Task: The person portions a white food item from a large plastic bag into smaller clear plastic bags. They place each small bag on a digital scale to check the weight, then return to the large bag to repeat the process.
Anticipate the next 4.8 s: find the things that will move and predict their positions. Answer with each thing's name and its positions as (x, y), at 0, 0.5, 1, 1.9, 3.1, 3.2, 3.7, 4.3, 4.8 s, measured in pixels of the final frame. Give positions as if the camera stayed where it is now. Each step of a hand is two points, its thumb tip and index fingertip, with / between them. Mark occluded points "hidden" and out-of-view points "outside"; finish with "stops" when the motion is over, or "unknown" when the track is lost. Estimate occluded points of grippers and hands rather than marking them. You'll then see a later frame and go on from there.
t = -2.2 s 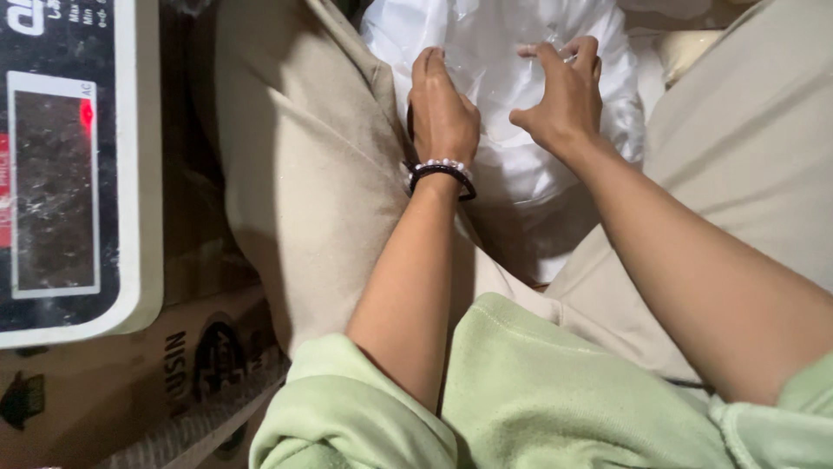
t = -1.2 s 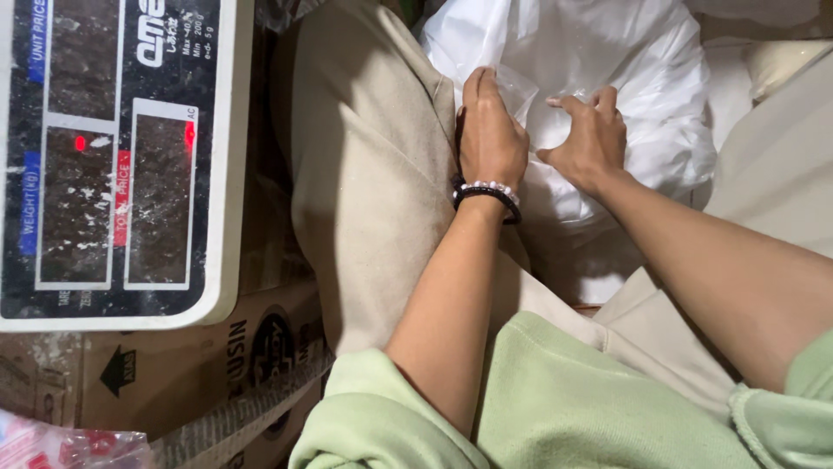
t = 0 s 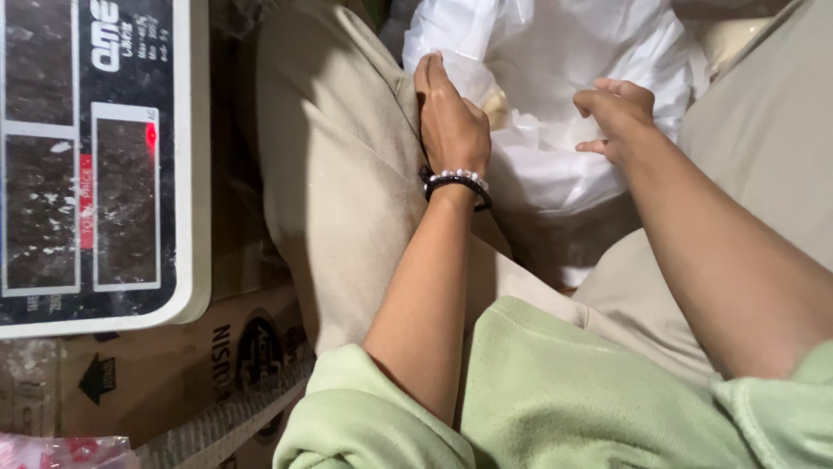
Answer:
small clear plastic bag: (476, 89) (477, 90) (481, 89) (496, 95) (496, 87) (497, 84) (500, 86) stops
clear plastic scoop cup: (562, 125) (568, 118) (590, 98) (580, 77) (587, 54) (585, 53) (588, 53) (580, 46) (565, 37)
left hand: (452, 99)/(432, 55) (451, 99)/(433, 57) (460, 97)/(442, 54) (477, 107)/(474, 71) (473, 102)/(476, 61) (473, 101)/(476, 59) (477, 103)/(478, 61) (485, 98)/(482, 60) (486, 100)/(483, 60)
right hand: (579, 108)/(595, 83) (589, 106)/(604, 77) (621, 78)/(640, 47) (616, 65)/(623, 23) (632, 49)/(633, 7) (631, 48)/(633, 5) (641, 46)/(644, 8) (624, 19)/outside (581, 31)/outside

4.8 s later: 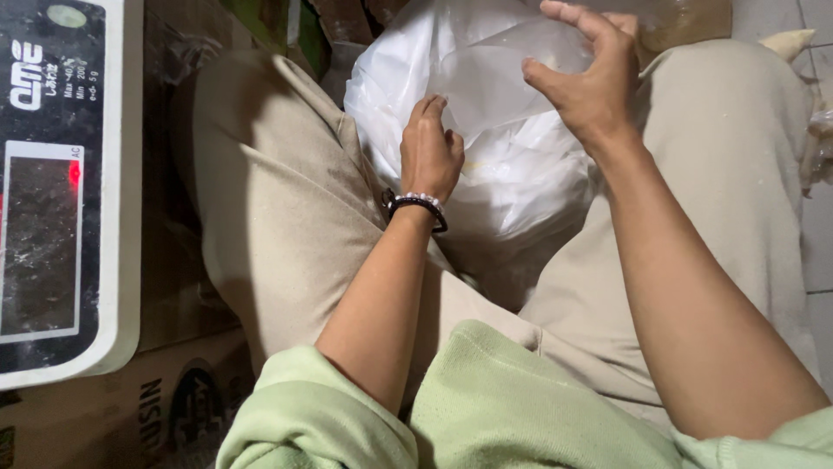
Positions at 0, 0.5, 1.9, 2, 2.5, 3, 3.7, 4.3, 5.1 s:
small clear plastic bag: (458, 124) (460, 118) (461, 112) (461, 112) (458, 111) stops
clear plastic scoop cup: (514, 76) (517, 59) (503, 53) (501, 52) (496, 53) (516, 55) (525, 76) (506, 125) (509, 120)
left hand: (445, 133)/(441, 96) (447, 130)/(441, 93) (448, 124)/(442, 91) (448, 124)/(441, 89) (444, 122)/(437, 87) stops
right hand: (528, 70)/(549, 14) (506, 67)/outside (504, 78)/(544, 2) (500, 80)/(539, 4) (486, 86)/outside (513, 69)/outside (523, 116)/(570, 41) (491, 161)/(522, 106) (500, 146)/(538, 104)

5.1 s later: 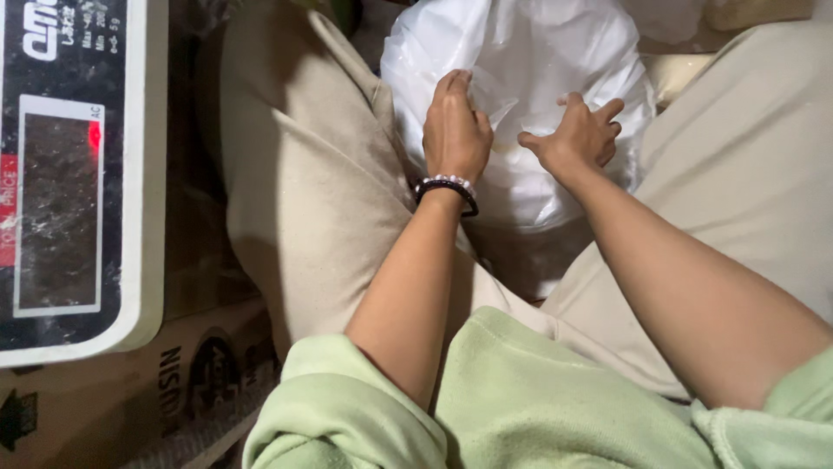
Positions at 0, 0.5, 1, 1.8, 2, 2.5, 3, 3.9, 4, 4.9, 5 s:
clear plastic scoop cup: (536, 117) (532, 125) (538, 122) (543, 122) (541, 120) (528, 129) (540, 128) (554, 121) (556, 117) (562, 112) (562, 112)
right hand: (525, 144)/(568, 103) (518, 149)/(555, 105) (521, 143)/(562, 103) (521, 136)/(567, 106) (518, 136)/(565, 105) (506, 152)/(548, 111) (523, 146)/(561, 115) (562, 124)/(593, 98) (564, 119)/(597, 92) (589, 99)/(599, 85) (588, 98)/(599, 84)

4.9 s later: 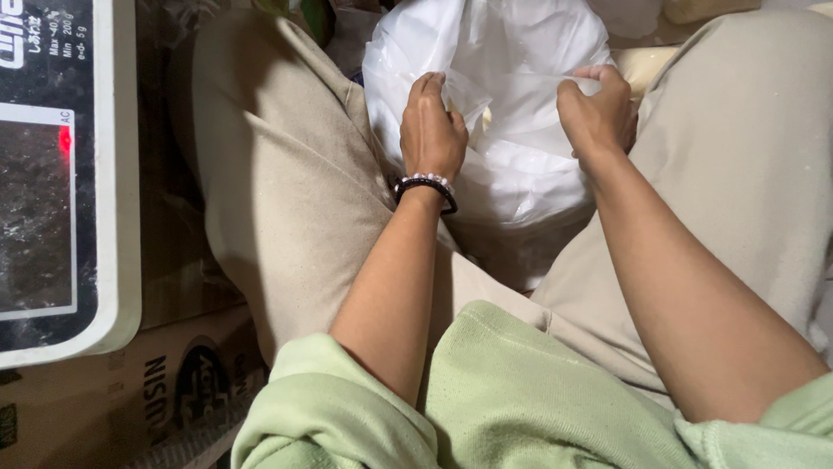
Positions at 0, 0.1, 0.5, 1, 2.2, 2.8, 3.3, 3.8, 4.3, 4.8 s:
clear plastic scoop cup: (541, 104) (542, 105) (547, 100) (546, 97) (535, 54) (520, 55) (512, 50) (510, 52) (503, 50) (500, 48)
right hand: (569, 91)/(578, 77) (567, 90)/(578, 76) (574, 86)/(584, 71) (581, 75)/(587, 61) (574, 31)/outside (548, 39)/outside (534, 43)/outside (523, 47)/outside (514, 49)/outside (506, 47)/(517, 1)

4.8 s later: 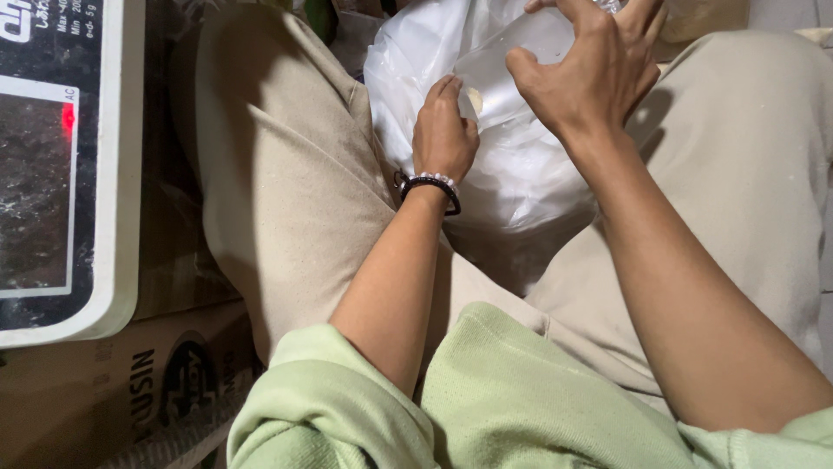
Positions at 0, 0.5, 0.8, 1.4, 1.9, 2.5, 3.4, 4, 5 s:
small clear plastic bag: (474, 102) (472, 99) (473, 97) (471, 96) (469, 101) (474, 102) (489, 111) (499, 103) (487, 106)
clear plastic scoop cup: (521, 60) (516, 53) (519, 49) (517, 45) (516, 53) (542, 59) hidden hidden hidden
left hand: (459, 122)/(455, 79) (457, 121)/(453, 77) (459, 120)/(454, 77) (457, 117)/(450, 79) (451, 114)/(446, 75) (453, 113)/(448, 76) (465, 115)/(462, 72) (471, 104)/(473, 58) (466, 43)/outside
right hand: (527, 59)/(540, 15) (522, 61)/(534, 14) (518, 70)/(528, 22) (511, 86)/(509, 34) (520, 94)/(511, 40) (554, 79)/(572, 21) (496, 104)/(507, 99) (515, 95)/(524, 98) (560, 3)/(577, 23)

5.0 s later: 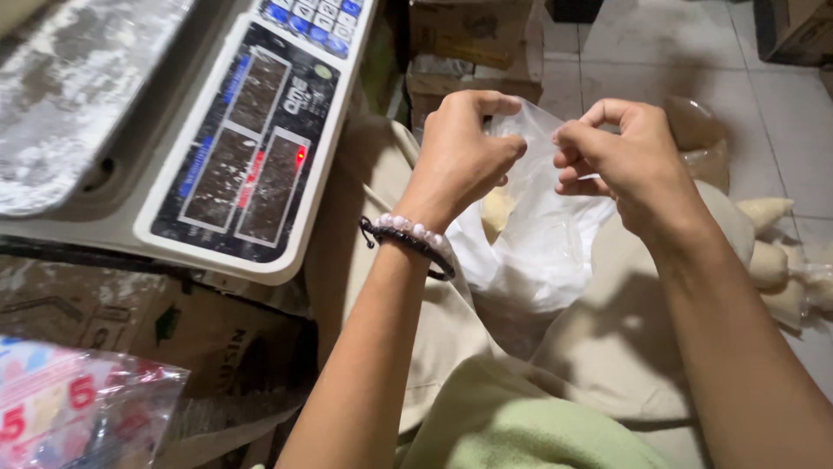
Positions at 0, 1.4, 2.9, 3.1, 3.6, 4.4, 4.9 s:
small clear plastic bag: (523, 176) outside outside outside outside outside outside
right hand: (562, 131)/(571, 141) (411, 96)/(389, 107) outside outside outside outside outside

